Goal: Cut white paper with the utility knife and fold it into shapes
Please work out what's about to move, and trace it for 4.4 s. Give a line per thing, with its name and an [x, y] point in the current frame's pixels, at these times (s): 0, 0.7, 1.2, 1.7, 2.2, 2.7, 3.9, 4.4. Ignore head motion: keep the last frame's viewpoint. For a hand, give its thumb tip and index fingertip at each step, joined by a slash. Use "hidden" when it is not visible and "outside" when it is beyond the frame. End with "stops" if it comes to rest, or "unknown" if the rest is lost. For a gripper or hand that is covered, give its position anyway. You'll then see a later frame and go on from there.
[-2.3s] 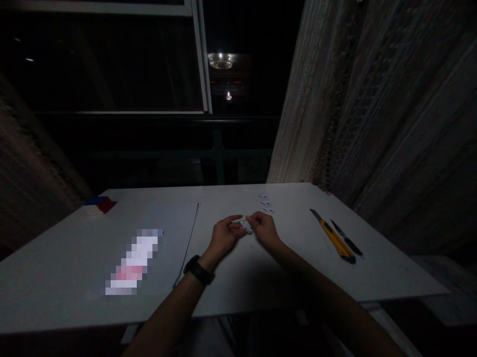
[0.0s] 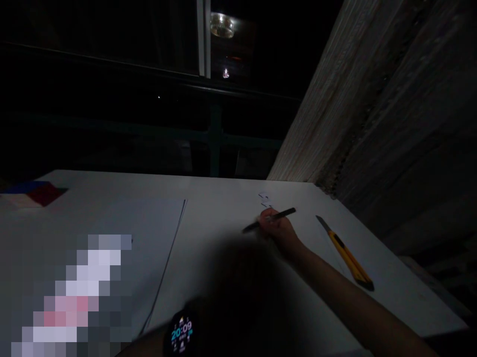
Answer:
black pen: [270, 220] [263, 219] [261, 223] [260, 223] [258, 225] [259, 225] [268, 221] [263, 223]
right hand: [261, 221]/[264, 221] [245, 230]/[250, 239] [242, 230]/[248, 237] [242, 231]/[247, 238] [241, 233]/[249, 241] [241, 234]/[249, 241] [249, 226]/[253, 234] [246, 231]/[252, 238]

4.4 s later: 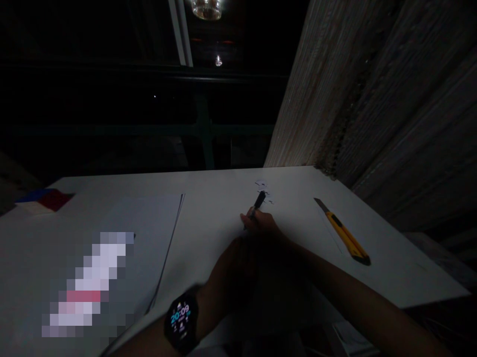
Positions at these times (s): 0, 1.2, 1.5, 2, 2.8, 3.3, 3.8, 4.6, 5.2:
black pen: [254, 208] [253, 210] [253, 210] [264, 204] [385, 228] [350, 219] [354, 232] stops
left hand: [252, 266]/[261, 252] [253, 266]/[262, 252] [252, 265]/[261, 251] [251, 266]/[260, 254] [231, 234]/[225, 240] [229, 236]/[222, 241] [223, 235]/[218, 239] stops
right hand: [242, 219]/[248, 224] [241, 219]/[248, 226] [241, 220]/[249, 226] [248, 209]/[252, 216] [388, 211]/[378, 203] [347, 218]/[348, 219] [284, 226]/[292, 240] [246, 240]/[255, 255] [248, 237]/[255, 251]

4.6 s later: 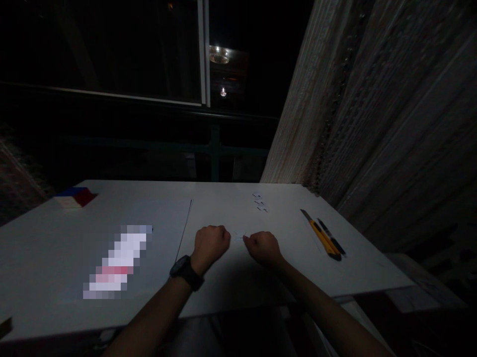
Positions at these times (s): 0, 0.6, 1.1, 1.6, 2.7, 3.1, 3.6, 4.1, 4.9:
small folded white paper shape: [239, 239] [240, 232] [238, 224] [237, 222] [235, 206] [244, 195] stops
left hand: [227, 232]/[221, 237] [226, 231]/[221, 236] [226, 232]/[221, 238] [227, 236]/[222, 240] [228, 236]/[224, 242] [228, 238]/[225, 243] [229, 238]/[224, 243] [228, 238]/[225, 243] [130, 270]/[100, 256]
right hand: [245, 238]/[251, 252] [246, 236]/[251, 249] [244, 227]/[249, 241] [242, 223]/[247, 235] [230, 213]/[234, 210] [246, 199]/[242, 191] [267, 190]/[264, 186] [258, 219]/[251, 221] [179, 215]/[186, 207]

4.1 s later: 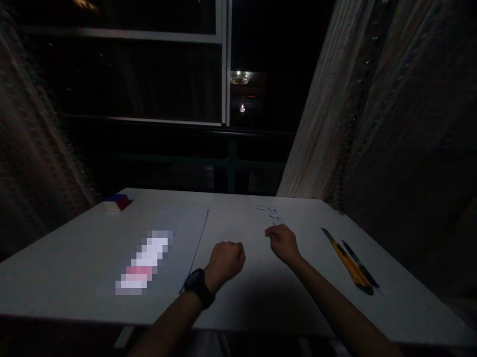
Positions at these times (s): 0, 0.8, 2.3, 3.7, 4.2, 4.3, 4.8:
white paper sheet: [174, 251] [175, 250] [224, 241] [256, 234] [255, 243] [255, 241] [252, 233]
left hand: [241, 251]/[238, 256] [153, 271]/[131, 255] [152, 272]/[141, 256] [239, 230]/[236, 231] [239, 240]/[239, 234] [239, 238]/[238, 233] [226, 215]/[229, 219]
right hand: [272, 235]/[266, 235] [196, 224]/[203, 217] [246, 232]/[247, 237] [280, 238]/[275, 226] [277, 248]/[268, 230] [278, 248]/[269, 230] [276, 233]/[270, 227]

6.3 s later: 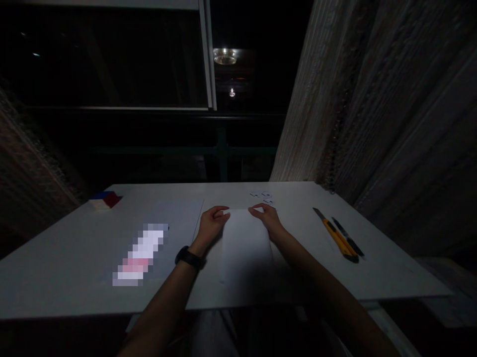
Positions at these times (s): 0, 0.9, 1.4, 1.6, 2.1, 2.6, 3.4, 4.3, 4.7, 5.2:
right hand: [249, 209]/[252, 209] [250, 212]/[253, 205] [249, 219]/[253, 205] [250, 219]/[252, 203] [252, 212]/[254, 196] [252, 213]/[255, 209] stops

